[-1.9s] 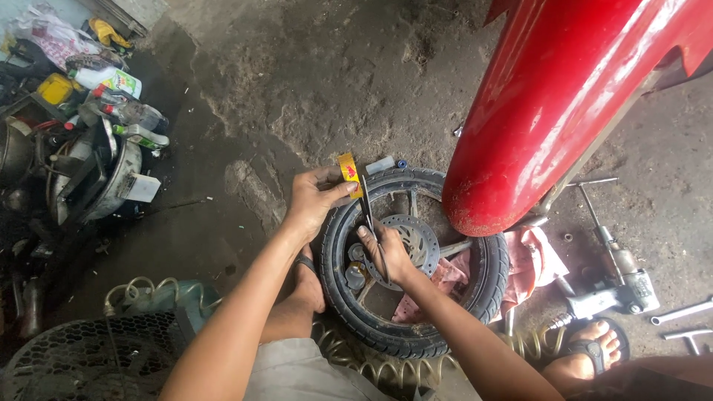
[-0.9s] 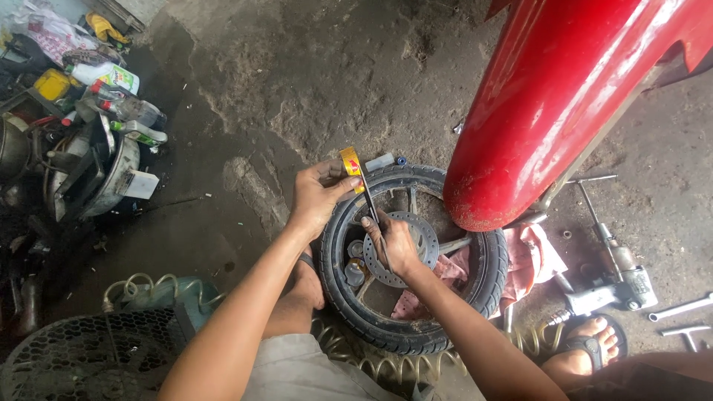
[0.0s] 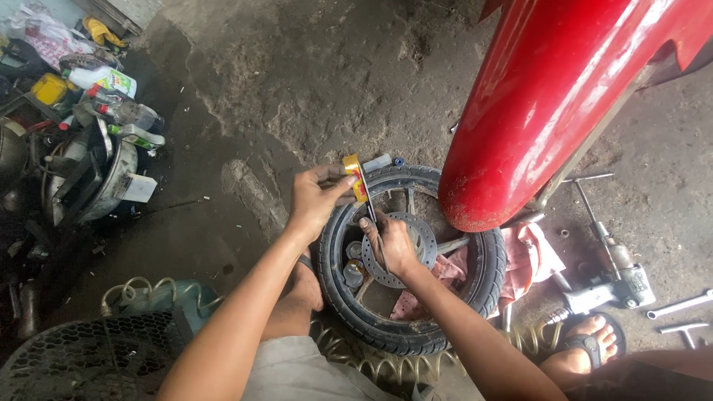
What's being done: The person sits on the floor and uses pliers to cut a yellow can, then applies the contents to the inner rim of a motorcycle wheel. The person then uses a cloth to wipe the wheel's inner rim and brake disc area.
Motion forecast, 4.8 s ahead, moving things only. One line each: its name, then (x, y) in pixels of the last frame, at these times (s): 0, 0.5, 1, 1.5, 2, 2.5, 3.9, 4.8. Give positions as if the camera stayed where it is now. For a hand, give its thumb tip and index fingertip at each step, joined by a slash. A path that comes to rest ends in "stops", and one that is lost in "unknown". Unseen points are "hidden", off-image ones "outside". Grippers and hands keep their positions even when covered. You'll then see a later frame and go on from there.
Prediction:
large black metal scissors: (372, 209) (374, 209) (374, 209) (379, 207) (401, 196) (406, 195) (404, 197) (375, 208)
yellow and silver can strip: (355, 178) (358, 182) (361, 187) (365, 193) (363, 205) (367, 203) (366, 206) (352, 179)
left hand: (355, 178)/(349, 174) (359, 182)/(353, 176) (362, 185)/(354, 180) (367, 192)/(361, 185) (359, 211)/(363, 209) (369, 196)/(364, 192) (359, 210)/(359, 210) (367, 180)/(359, 176)
right hand: (359, 222)/(367, 235) (364, 218)/(372, 230) (364, 221)/(370, 238) (368, 215)/(371, 234) (372, 189)/(372, 203) (370, 207)/(380, 195) (369, 210)/(377, 199) (356, 217)/(357, 227)

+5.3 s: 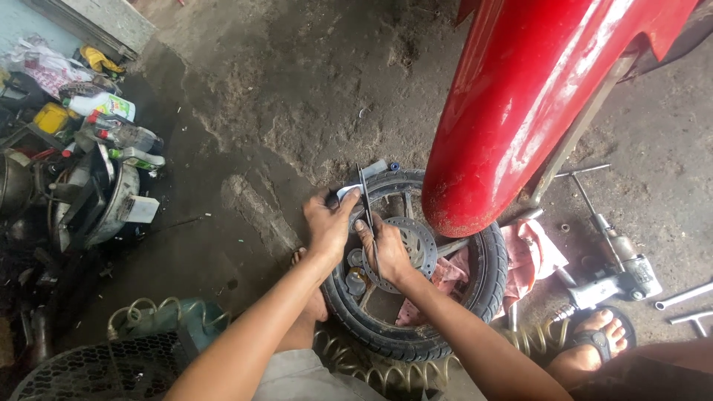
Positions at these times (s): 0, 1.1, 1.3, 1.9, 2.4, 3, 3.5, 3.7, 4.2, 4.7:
left hand: (362, 191)/(353, 189) (354, 193)/(342, 199) (362, 187)/(348, 197) (365, 188)/(358, 191) (362, 188)/(355, 191) stops
right hand: (357, 225)/(360, 232) (359, 225)/(366, 220) (360, 224)/(365, 224) (363, 222)/(367, 218) (362, 224)/(367, 220) (359, 226)/(369, 222) (358, 226)/(369, 223) (362, 223)/(369, 223) (362, 223)/(367, 220) (362, 224)/(368, 230)

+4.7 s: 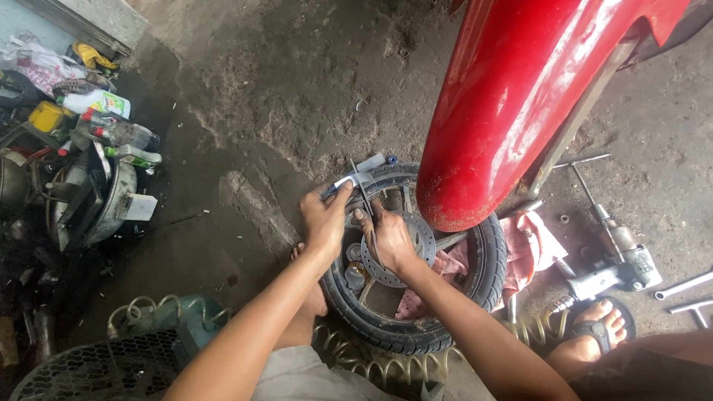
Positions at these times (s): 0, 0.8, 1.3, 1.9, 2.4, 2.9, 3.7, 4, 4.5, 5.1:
large black metal scissors: (365, 200) (366, 201) (365, 202) (364, 202) (364, 203) (363, 204) (361, 205) (360, 206) (412, 232) (464, 221)
yellow and silver can strip: (350, 180) (351, 180) (354, 180) (357, 181) (360, 184) (361, 188) (359, 186) (357, 186) (334, 189) (372, 232)
left hand: (350, 184)/(347, 183) (352, 180)/(349, 182) (351, 182)/(350, 184) (352, 184)/(349, 184) (349, 183)/(347, 183) (347, 183)/(346, 185) (346, 186)/(346, 187) (349, 187)/(347, 187) (331, 191)/(324, 185) (367, 226)/(369, 220)
right hand: (358, 220)/(365, 225) (356, 218)/(365, 224) (353, 218)/(361, 217) (356, 217)/(362, 220) (353, 219)/(362, 225) (355, 214)/(363, 219) (350, 218)/(361, 218) (349, 225)/(364, 216) (391, 234)/(404, 240) (393, 239)/(398, 237)

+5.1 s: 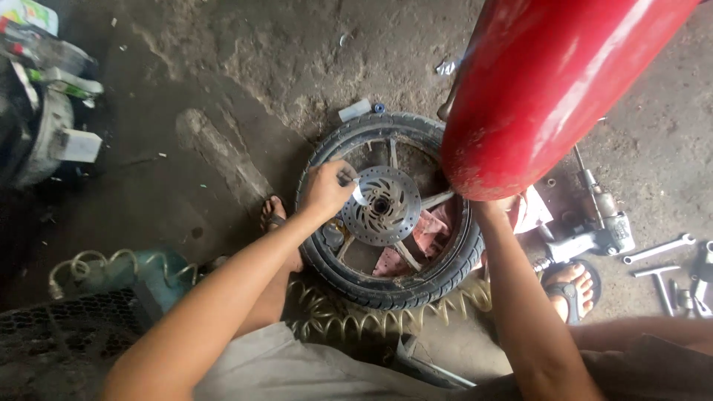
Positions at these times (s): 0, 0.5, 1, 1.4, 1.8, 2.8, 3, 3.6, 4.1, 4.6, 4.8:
large black metal scissors: (452, 182) (495, 174) (495, 174) (495, 174) (495, 174) (495, 174) (495, 174) (495, 174) (493, 182) (391, 184) (359, 186)
yellow and silver can strip: (358, 192) (368, 203) (373, 208) (372, 206) (373, 204) (377, 208) (378, 207) (385, 202) (393, 195) (338, 126) (323, 125)
small dark wheel bearing: hidden (388, 198) (385, 204) (385, 203) (384, 198) (403, 183) (404, 186) hidden hidden hidden hidden
left hand: (353, 184)/(355, 178) (366, 209)/(366, 204) (370, 212)/(370, 211) (369, 207)/(367, 204) (372, 208)/(368, 205) (375, 212)/(371, 212) (380, 214)/(376, 212) (433, 209)/(434, 200) (402, 195)/(400, 175) (345, 150)/(332, 118) (335, 152)/(319, 119)
right hand: (381, 200)/(385, 197) (375, 204)/(378, 199) (385, 213)/(387, 208) (381, 209)/(382, 204) (382, 206)/(386, 194) (393, 190)/(394, 186) (395, 188)/(398, 186) (503, 176)/(515, 179) (481, 185)/(512, 176) (363, 192)/(374, 201) (351, 195)/(352, 203)

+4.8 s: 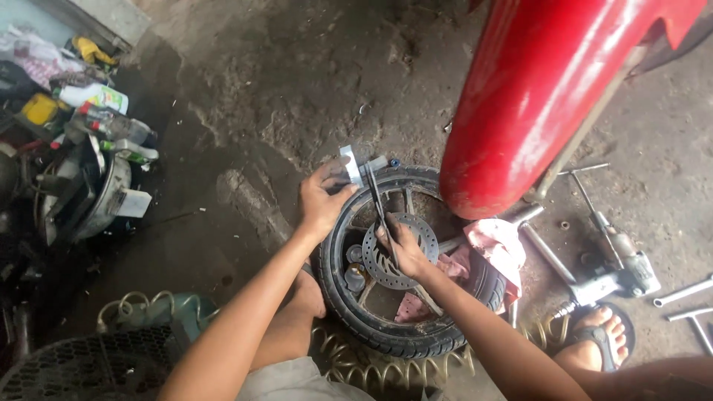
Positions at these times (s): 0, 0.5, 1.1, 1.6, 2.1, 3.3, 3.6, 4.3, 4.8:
large black metal scissors: (381, 216) (381, 213) (381, 213) (380, 213) (378, 213) (384, 209) (385, 208) (388, 206) (390, 203)
yellow and silver can strip: (350, 165) (356, 164) (355, 162) (354, 161) (353, 165) (366, 169) (369, 171) (372, 174) (375, 179)
left hand: (360, 187)/(347, 160) (362, 187)/(354, 156) (363, 187)/(354, 155) (363, 187)/(353, 154) (356, 180)/(351, 161) (369, 187)/(365, 165) (372, 190)/(367, 169) (376, 191)/(372, 170) (381, 196)/(376, 174)
right hand: (374, 224)/(375, 233) (376, 226)/(384, 231) stops

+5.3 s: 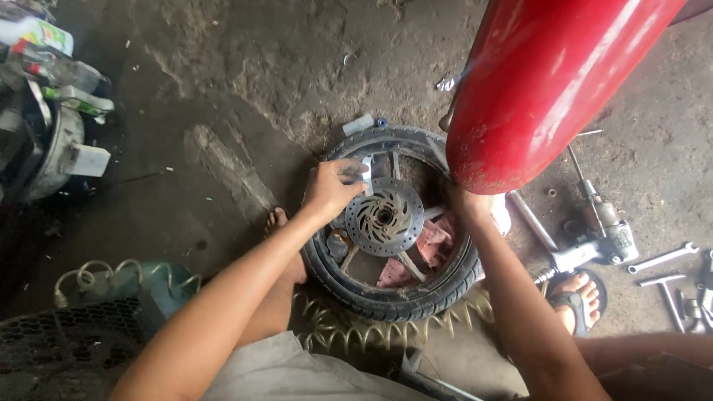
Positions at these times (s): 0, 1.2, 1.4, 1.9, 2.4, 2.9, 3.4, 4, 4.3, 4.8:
large black metal scissors: (448, 173) (500, 191) stops
yellow and silver can strip: (367, 175) (385, 149) (388, 149) (385, 152) (383, 152) (381, 155) (382, 163) stops
left hand: (366, 185)/(367, 169) (375, 153)/(372, 155) (379, 151)/(381, 157) (376, 155)/(378, 160) (372, 150)/(373, 153) (371, 147)/(368, 153) (378, 162)/(377, 163) (371, 153)/(371, 156) (375, 156)/(379, 161) (372, 152)/(376, 159)
right hand: (444, 177)/(461, 174) (379, 147)/(379, 152) (378, 146)/(379, 149) (377, 154)/(379, 154) (379, 148)/(381, 153) (380, 151)/(382, 159) stops

